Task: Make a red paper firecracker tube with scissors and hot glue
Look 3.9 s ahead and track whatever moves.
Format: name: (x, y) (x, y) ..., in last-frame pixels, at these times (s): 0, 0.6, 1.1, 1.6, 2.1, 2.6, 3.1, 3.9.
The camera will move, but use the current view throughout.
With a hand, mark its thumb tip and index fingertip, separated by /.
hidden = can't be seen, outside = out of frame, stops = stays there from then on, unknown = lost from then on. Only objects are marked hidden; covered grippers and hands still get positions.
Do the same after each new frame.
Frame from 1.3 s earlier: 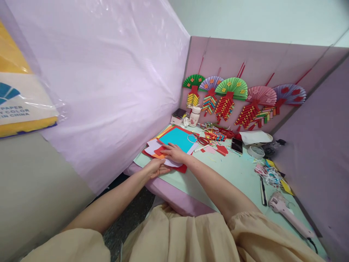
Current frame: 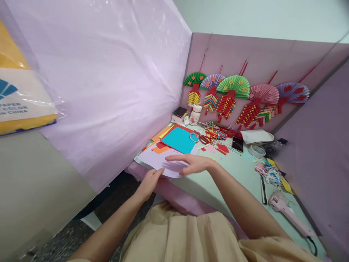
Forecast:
lavender paper sheet: (164, 162) (172, 134) (215, 97) (239, 153) (235, 181) (227, 181) (220, 179) (225, 177)
stack of colored paper with turquoise top sheet: (177, 140) (177, 140) (175, 148) (178, 143) (180, 142) (180, 142) (177, 140) (172, 138)
left hand: (164, 167)/(167, 173) (182, 171)/(179, 157) (183, 163)/(180, 151) (184, 157)/(181, 152) (182, 157)/(178, 156) (176, 143)/(174, 149) (193, 158)/(195, 150) (203, 153)/(201, 149)
right hand: (177, 173)/(164, 159) (187, 118)/(184, 121) (277, 65)/(263, 71) (281, 176)/(270, 176) (250, 209)/(240, 209) (238, 208)/(229, 209) (233, 207)/(225, 209) (241, 202)/(234, 204)

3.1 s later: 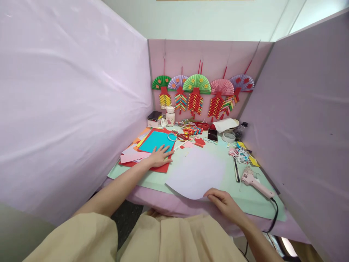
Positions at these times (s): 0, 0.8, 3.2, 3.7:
lavender paper sheet: (196, 172) (200, 169) (195, 164) (199, 155)
left hand: (171, 159)/(173, 151) (181, 151)/(179, 148) (194, 144)/(192, 142) (180, 162)/(182, 158)
right hand: (209, 195)/(204, 199) (216, 189)/(211, 192) (208, 179)/(207, 186) (221, 167)/(217, 171)

